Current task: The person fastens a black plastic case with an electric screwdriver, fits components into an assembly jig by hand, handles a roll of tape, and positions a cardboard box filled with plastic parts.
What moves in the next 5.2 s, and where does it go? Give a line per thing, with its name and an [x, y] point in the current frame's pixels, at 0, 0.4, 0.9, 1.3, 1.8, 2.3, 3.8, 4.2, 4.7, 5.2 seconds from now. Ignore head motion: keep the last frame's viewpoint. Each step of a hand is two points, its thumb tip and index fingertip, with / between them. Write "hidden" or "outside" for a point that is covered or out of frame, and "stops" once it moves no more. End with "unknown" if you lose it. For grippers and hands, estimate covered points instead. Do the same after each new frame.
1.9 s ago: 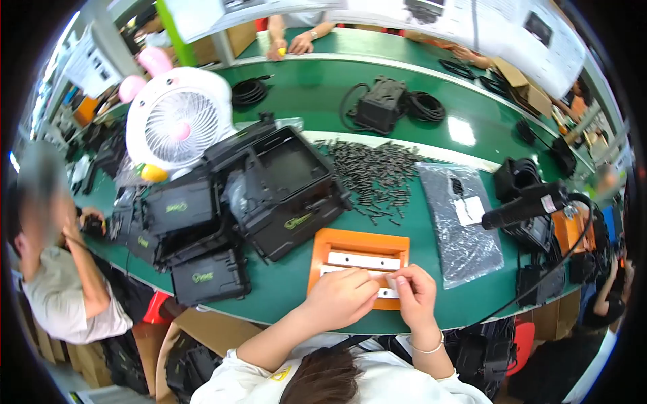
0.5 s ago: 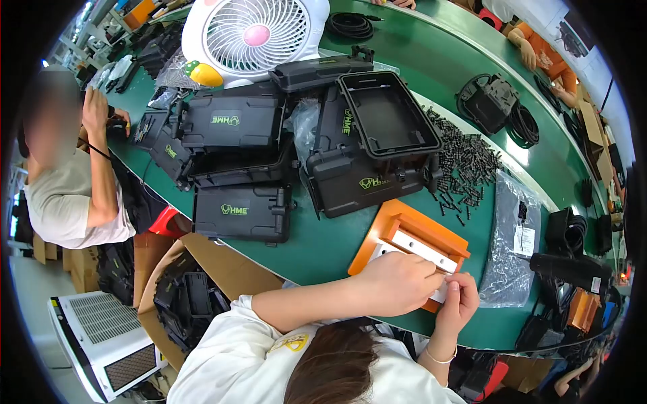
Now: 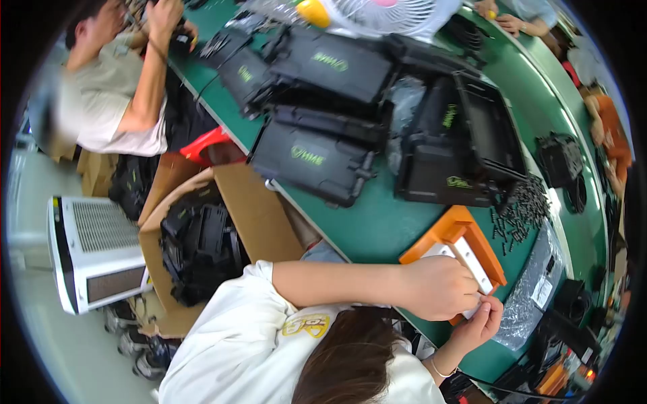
left hand: [451, 310]/[451, 303] [310, 250]/[311, 247] [276, 281]/[274, 269] [275, 269]/[278, 256] [280, 266]/[289, 252] [298, 261]/[309, 248] [232, 300]/[232, 293] [233, 301]/[232, 293] [243, 295]/[241, 289] [220, 243]/[214, 227]

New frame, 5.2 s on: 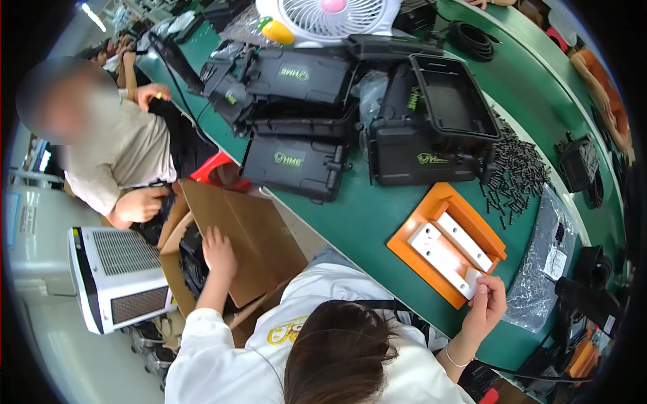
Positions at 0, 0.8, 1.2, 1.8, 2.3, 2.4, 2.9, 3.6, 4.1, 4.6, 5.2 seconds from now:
cardboard box of black plastic parts: [224, 258] [221, 256] [207, 240] stops
left hand: [231, 253]/[224, 240] [221, 249]/[207, 229] [223, 230]/[211, 207] [275, 233]/[279, 215] [449, 247]/[472, 230] [458, 247]/[476, 228] [451, 243]/[464, 232] [449, 240]/[467, 228] [286, 75]/[271, 25] [462, 221]/[478, 211] [461, 236]/[477, 225]
right hand: [481, 283]/[478, 281] [484, 281]/[480, 279] [484, 281]/[479, 279] [486, 278]/[482, 274] [490, 283]/[506, 269] [475, 274]/[490, 257] [476, 274]/[483, 262] stops

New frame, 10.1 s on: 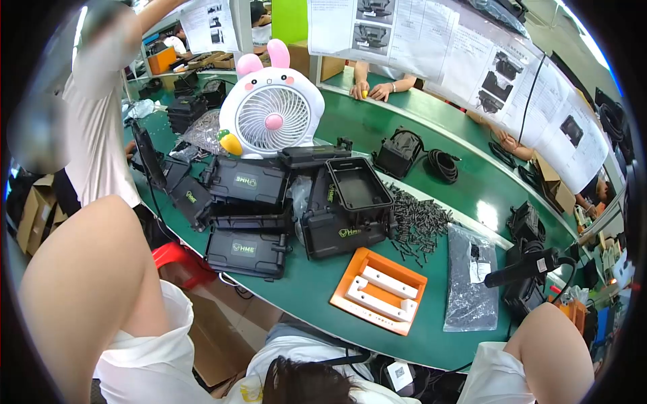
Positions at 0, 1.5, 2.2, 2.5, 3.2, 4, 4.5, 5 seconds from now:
roll of yellow tape: hidden hidden [187, 216] [187, 216] [233, 188] [298, 224] [331, 274] [335, 314]

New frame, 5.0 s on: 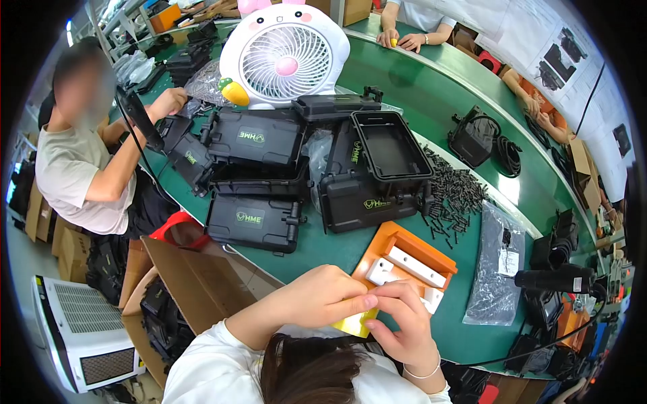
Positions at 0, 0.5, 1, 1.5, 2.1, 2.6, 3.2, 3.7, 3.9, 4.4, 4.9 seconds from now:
roll of yellow tape: [354, 313] [351, 321] [350, 314] [340, 293] [352, 314] [364, 306] [223, 139] [228, 150] stops
left hand: [373, 302]/[357, 308] [376, 307]/[359, 317] [372, 296]/[355, 305] [356, 270]/[344, 285] [374, 286]/[364, 303] [373, 276]/[366, 291] [235, 135]/[228, 138] [253, 162]/[253, 152] [379, 268]/[394, 256] [411, 300]/[423, 288] [413, 299]/[423, 287]
right hand: [367, 322]/[371, 301] [371, 324]/[371, 318] [371, 314]/[372, 309] [400, 296]/[406, 285] [380, 316]/[368, 300] [413, 315]/[409, 313] [443, 293]/[444, 289] [439, 292]/[441, 285] [428, 289]/[432, 277] [418, 288]/[422, 277] [420, 289]/[423, 278]

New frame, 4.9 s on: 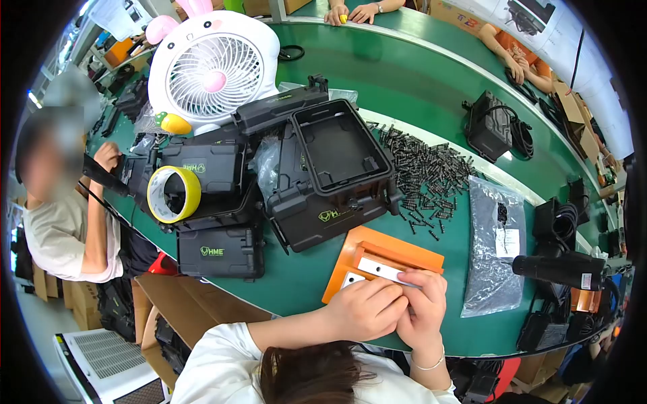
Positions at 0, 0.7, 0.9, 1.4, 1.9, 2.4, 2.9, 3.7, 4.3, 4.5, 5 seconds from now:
roll of yellow tape: [174, 194] [174, 194] [174, 194] [174, 194] [174, 194] [174, 194] [174, 194] [173, 193] [173, 191] [173, 193] [100, 231]
left hand: [393, 311]/[401, 299] [393, 311]/[401, 299] [395, 312]/[402, 298] [396, 312]/[403, 298] [396, 312]/[403, 299] [396, 313]/[403, 299] [394, 313]/[402, 300] [190, 202]/[174, 176] [195, 189]/[189, 172] [194, 187]/[190, 178] [90, 233]/[88, 224]
right hand: [400, 299]/[400, 288] [400, 299]/[401, 289] [400, 299]/[401, 288] [401, 299]/[401, 288] [402, 299]/[401, 288] [400, 299]/[400, 288] [399, 298]/[400, 288] [399, 295]/[399, 293] [400, 295]/[400, 293] [400, 295]/[400, 293] outside

